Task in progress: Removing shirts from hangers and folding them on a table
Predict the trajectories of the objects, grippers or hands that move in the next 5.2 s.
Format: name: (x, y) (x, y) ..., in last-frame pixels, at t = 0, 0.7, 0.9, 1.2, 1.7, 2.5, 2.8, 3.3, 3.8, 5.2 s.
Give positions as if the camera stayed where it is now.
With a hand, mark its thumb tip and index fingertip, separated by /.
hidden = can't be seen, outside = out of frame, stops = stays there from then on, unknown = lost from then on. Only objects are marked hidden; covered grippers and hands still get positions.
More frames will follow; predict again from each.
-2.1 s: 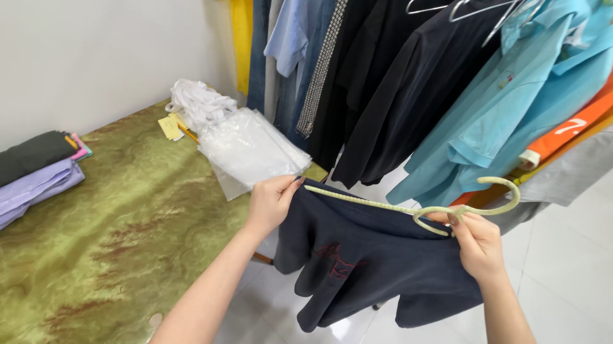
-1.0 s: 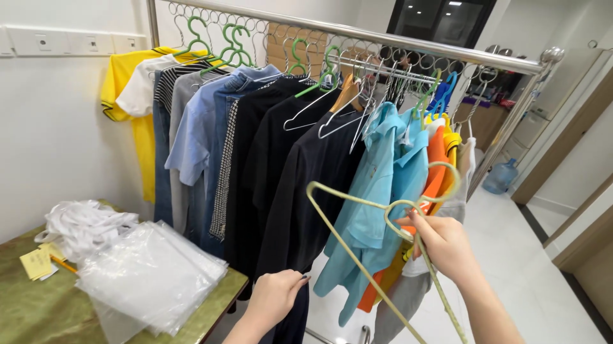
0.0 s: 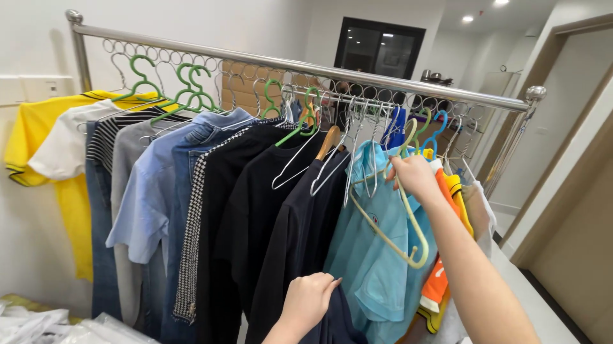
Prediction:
navy T-shirt with red logo: (330, 325) (316, 301) (320, 304) (327, 304) (336, 295) (328, 292) (322, 310) (309, 338) outside hidden
pale green plastic hanger: (393, 196) (414, 203) (488, 197) (553, 177) (425, 170) (408, 174) (406, 173) (399, 190) hidden hidden
left hand: (338, 279)/(320, 298) (327, 264)/(313, 277) (331, 265)/(315, 278) (338, 263)/(322, 275) (345, 251)/(330, 264) (337, 251)/(323, 266) (335, 247)/(326, 256) (313, 262)/(307, 270) outside unknown
right hand: (393, 158)/(386, 182) (432, 180)/(444, 210) (525, 160)/(534, 203) (602, 127)/outside (423, 128)/(426, 152) (396, 139)/(403, 155) (396, 151)/(405, 156) (353, 322)/(346, 293) outside outside

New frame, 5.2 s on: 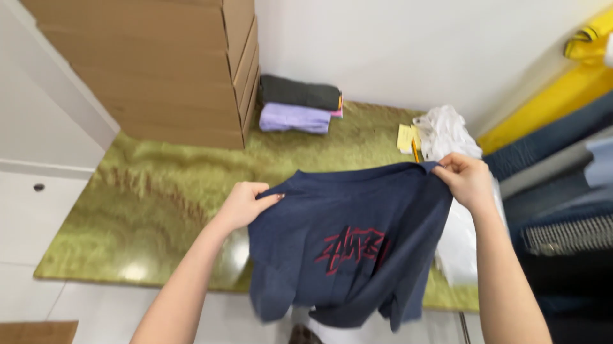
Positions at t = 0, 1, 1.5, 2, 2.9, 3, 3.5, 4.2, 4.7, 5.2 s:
navy T-shirt with red logo: (350, 239) (311, 192) (308, 188) (310, 186) (306, 188) (304, 189) (315, 187) (318, 187) (307, 185) (305, 199)
left hand: (278, 200)/(266, 208) (235, 164)/(223, 158) (248, 161)/(242, 157) (253, 165)/(259, 163) (218, 152)/(217, 155) (203, 144)/(196, 149) (265, 162)/(257, 152) (267, 169)/(259, 154) (268, 170)/(259, 155) (264, 174)/(256, 161)
right hand: (436, 171)/(438, 168) (346, 169)/(356, 160) (341, 175)/(353, 166) (288, 170)/(300, 153) (289, 171)/(300, 153) (290, 171)/(301, 154) (382, 163)/(388, 158) (386, 160)/(392, 163) (334, 166)/(328, 168) (344, 175)/(352, 176)

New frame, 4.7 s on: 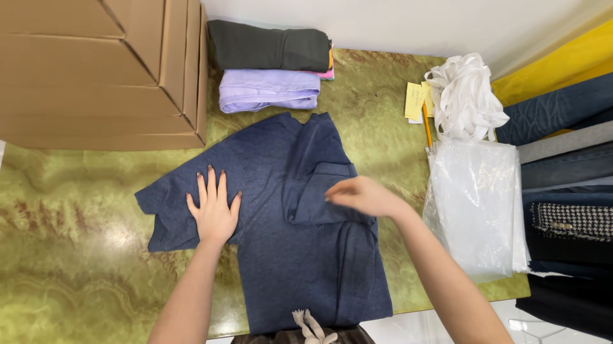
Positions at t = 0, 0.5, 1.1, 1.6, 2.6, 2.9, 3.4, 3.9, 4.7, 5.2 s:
navy T-shirt with red logo: (297, 225) (295, 230) (277, 229) (276, 228) (257, 225) (259, 222) (319, 196) (350, 194) (355, 213) (350, 221)
left hand: (239, 194)/(224, 173) (236, 198)/(221, 179) (264, 242)/(257, 243) (247, 227)/(245, 229) (155, 216)/(110, 204) (160, 205)/(144, 201) (235, 134)/(227, 124) (286, 193)/(278, 182) (332, 293)/(330, 277) (374, 301)/(357, 301)
right hand: (333, 199)/(325, 195) (343, 186)/(353, 186) (255, 291)/(252, 287) (301, 167)/(296, 160) (302, 150)/(326, 138) (299, 159)/(303, 155) (402, 128)/(407, 127) (403, 171)/(414, 164) (399, 282)/(405, 289) (398, 286)/(398, 291)

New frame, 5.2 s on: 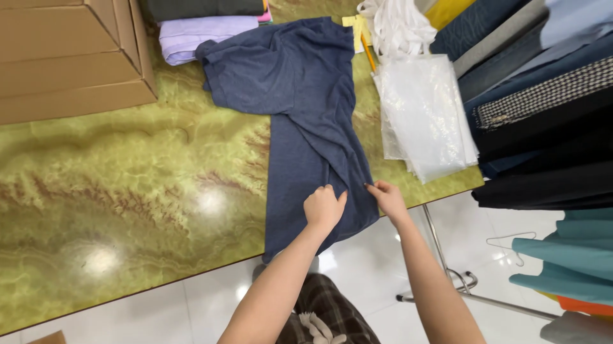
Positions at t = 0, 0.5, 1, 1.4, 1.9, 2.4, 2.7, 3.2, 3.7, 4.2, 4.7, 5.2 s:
navy T-shirt with red logo: (311, 134) (319, 126) (324, 129) (316, 128) (309, 132) (304, 126) (303, 127) (292, 135) (220, 154) (208, 150) (205, 163) (225, 167)
left hand: (345, 193)/(331, 198) (346, 179)/(343, 182) (326, 186)/(327, 191) (339, 189)/(329, 191) (319, 217)/(323, 227) (266, 236)/(252, 236) (282, 217)/(262, 218) (249, 226)/(243, 222) (50, 176)/(22, 172) (129, 206)/(99, 193) (120, 156)/(102, 150) (230, 92)/(211, 92)
right hand: (368, 188)/(369, 192) (367, 187)/(370, 194) (355, 171)/(363, 174) (322, 174)/(327, 178) (321, 153)/(324, 160) (323, 149)/(324, 139) (326, 176)/(338, 172) (312, 183)/(315, 186) (226, 207)/(222, 208) (276, 159)/(280, 138) (281, 149)/(285, 146) (255, 78)/(267, 59)

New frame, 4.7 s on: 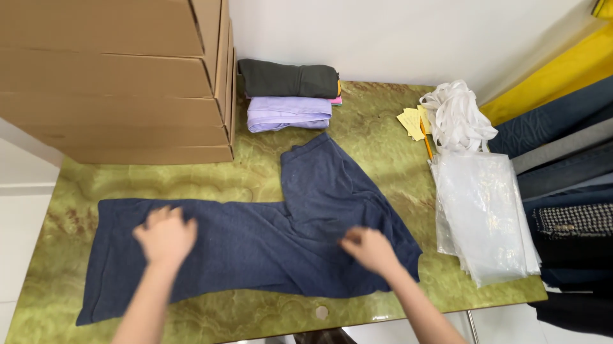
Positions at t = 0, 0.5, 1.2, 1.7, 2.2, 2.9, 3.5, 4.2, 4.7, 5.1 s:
navy T-shirt with red logo: (268, 244) (280, 246) (297, 223) (258, 234) (257, 236) (315, 244) (310, 218) (301, 231) (318, 218) (322, 219)
left hand: (193, 221)/(179, 213) (297, 170)/(279, 166) (315, 151)/(309, 145) (315, 259)/(315, 253) (323, 237)/(323, 223) (385, 199)/(383, 202) (352, 167)/(356, 166) (360, 176)/(371, 179) (340, 174)/(353, 170) (347, 171)/(373, 166)
right hand: (342, 244)/(346, 239) (323, 161)/(335, 145) (348, 143)/(355, 136) (377, 255)/(368, 239) (372, 251)/(374, 241) (398, 256)/(406, 250) (386, 232)/(388, 217) (380, 225)/(391, 220) (373, 226)/(379, 211) (380, 207)/(394, 194)

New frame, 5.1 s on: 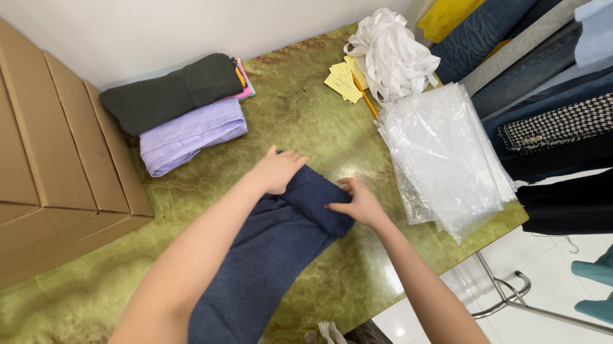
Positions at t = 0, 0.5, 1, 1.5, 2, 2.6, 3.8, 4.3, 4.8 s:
navy T-shirt with red logo: (268, 248) (270, 248) (266, 256) (271, 251) (270, 250) (281, 231) (270, 235) (266, 249) (277, 249)
left hand: (278, 179)/(306, 161) (280, 169)/(283, 166) (272, 205)/(283, 178) (268, 191)/(279, 172) (258, 227)/(253, 210) (256, 211)/(262, 186) (250, 255)/(250, 233) (253, 251)/(244, 228) (250, 246)/(215, 221)
right hand: (327, 208)/(339, 184) (329, 197)/(334, 178) (314, 208)/(326, 179) (311, 203)/(320, 185) (299, 221)/(303, 202) (309, 210)/(309, 189) (297, 250)/(291, 231) (274, 257)/(275, 230) (301, 248)/(316, 224)

